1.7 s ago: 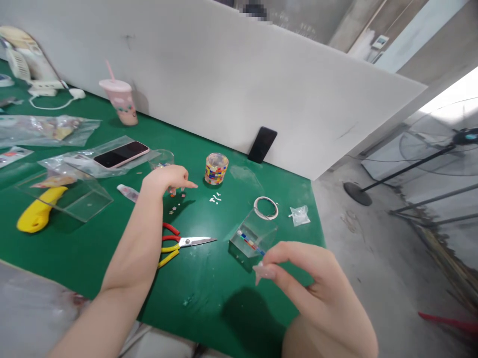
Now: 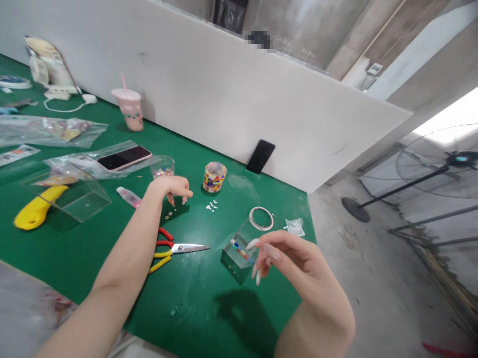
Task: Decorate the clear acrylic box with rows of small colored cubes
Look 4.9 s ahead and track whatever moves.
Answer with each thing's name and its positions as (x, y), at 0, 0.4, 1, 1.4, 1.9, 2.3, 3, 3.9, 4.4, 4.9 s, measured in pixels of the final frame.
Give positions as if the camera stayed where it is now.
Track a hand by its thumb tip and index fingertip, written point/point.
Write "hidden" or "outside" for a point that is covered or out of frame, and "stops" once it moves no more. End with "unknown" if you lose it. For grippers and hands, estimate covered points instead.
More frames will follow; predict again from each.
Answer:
thin white tape roll: (261, 219) (261, 219) (261, 219) (261, 219) (261, 219) (265, 220) (287, 200) (299, 239) (293, 256) hidden
left hand: (193, 204)/(189, 201) (203, 200)/(199, 194) (199, 207)/(193, 199) (243, 194)/(236, 202) (290, 184)/(252, 218) (281, 180)/(240, 220) (269, 187)/(246, 219) (273, 181)/(260, 218) (259, 182)/(250, 211) (259, 188)/(252, 218)
right hand: (263, 245)/(251, 253) (265, 251)/(254, 262) (271, 264)/(260, 272) (297, 225)/(288, 221) (256, 222)/(260, 215) (254, 221)/(258, 215) (277, 206)/(277, 204) (311, 219)/(292, 219) (297, 222)/(281, 229) (298, 228)/(283, 234)

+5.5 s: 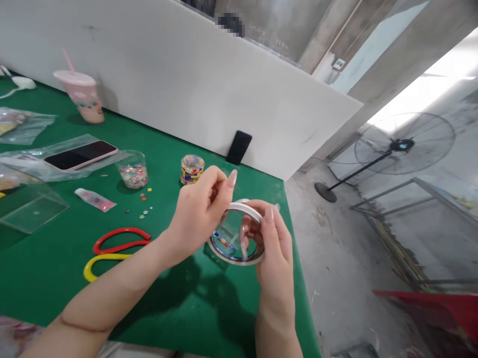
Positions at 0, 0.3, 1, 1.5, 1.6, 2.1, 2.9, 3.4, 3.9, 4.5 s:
thin white tape roll: (238, 234) (242, 232) (240, 230) (261, 233) (266, 239) (271, 230) (264, 198) (260, 194) (270, 200) (277, 203)
left hand: (233, 177)/(222, 202) (233, 175)/(225, 200) (237, 185)/(225, 211) (225, 162)/(206, 189) (236, 176)/(222, 193) (257, 231)/(256, 249) (242, 187)/(241, 211) (244, 170)/(242, 196) (260, 194)/(253, 211) (246, 201)/(257, 178)
right hand: (265, 206)/(238, 211) (269, 208)/(254, 206) (239, 221)/(234, 211) (289, 201)/(286, 238) (286, 199)/(285, 234) (280, 193)/(276, 218) (276, 199)/(263, 204) (281, 206)/(260, 219) (303, 199)/(289, 222) (303, 197)/(294, 224)

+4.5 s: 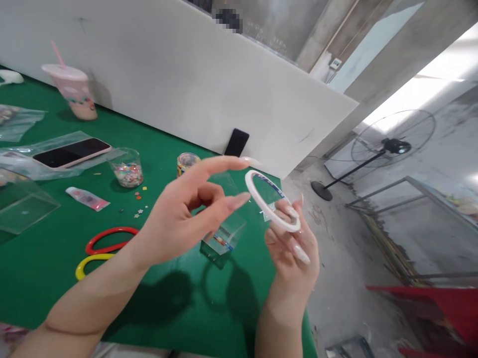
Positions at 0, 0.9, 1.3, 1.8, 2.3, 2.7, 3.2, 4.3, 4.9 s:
thin white tape roll: (273, 201) (267, 227) (274, 227) (261, 231) (249, 254) (238, 223) (245, 209) (247, 215) (242, 217)
left hand: (240, 199)/(252, 176) (244, 237)/(240, 249) (224, 219)/(227, 226) (228, 230)/(255, 236) (230, 239)/(270, 242) (229, 213)/(229, 221) (243, 213)/(240, 227) (235, 223)/(240, 235) (234, 220)/(235, 235)
right hand: (298, 195)/(289, 222) (294, 203)/(251, 211) (238, 220)/(225, 214) (225, 238)/(216, 258) (231, 283)/(241, 324) (243, 227)/(244, 235) (256, 206)/(254, 212) (262, 219)/(250, 217) (282, 224)/(256, 208)

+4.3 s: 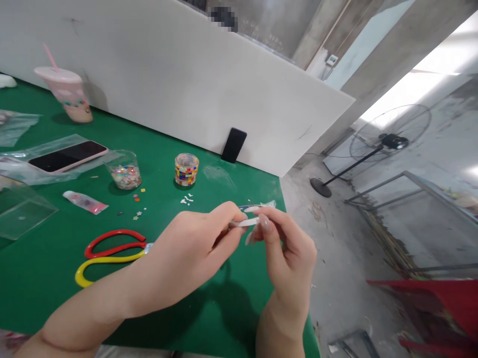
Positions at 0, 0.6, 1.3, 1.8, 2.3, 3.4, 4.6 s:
thin white tape roll: (245, 215) (239, 217) (247, 225) (274, 226) (263, 225) (252, 229) (246, 228)
left hand: (233, 224)/(238, 236) (232, 221)/(233, 235) (235, 214)/(243, 217) (245, 220)/(248, 219) (246, 223)/(255, 222) (243, 221)/(254, 230) (240, 216)/(229, 238)
right hand: (259, 218)/(248, 217) (280, 223)/(253, 208) (274, 230)/(239, 251) (314, 226)/(268, 236) unknown

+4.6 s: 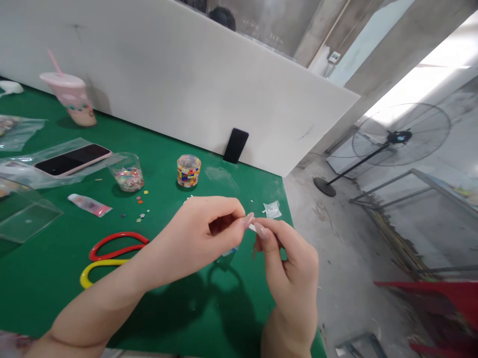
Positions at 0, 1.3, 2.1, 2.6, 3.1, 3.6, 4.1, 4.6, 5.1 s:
thin white tape roll: (250, 231) (263, 226) (269, 241) (271, 244) (271, 241) (271, 241) (271, 239) (270, 236) (280, 244)
left hand: (244, 218)/(233, 242) (254, 225)/(251, 222) (260, 238)/(262, 237) (256, 243)/(263, 247) (255, 242)/(266, 246) (258, 243)/(265, 248) (254, 242)/(265, 246) (259, 238)/(263, 247) (255, 251)/(269, 249)
right hand: (259, 224)/(243, 228) (279, 236)/(286, 209) (282, 249)/(297, 215) (281, 244)/(306, 209) (275, 239)/(303, 199) (272, 239)/(302, 197) (269, 241)/(299, 197) (271, 242)/(299, 197) (274, 244)/(302, 201)

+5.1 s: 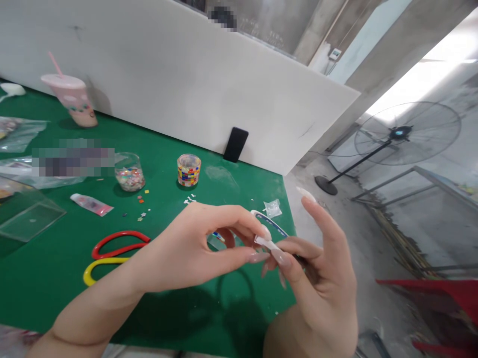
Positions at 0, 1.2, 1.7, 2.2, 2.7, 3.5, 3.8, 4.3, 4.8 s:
right hand: (272, 240)/(299, 197) (276, 247)/(304, 194) (274, 245)/(303, 195) (274, 246)/(305, 194) (276, 249)/(304, 197) (274, 251)/(300, 199) (272, 251)/(298, 199) stops

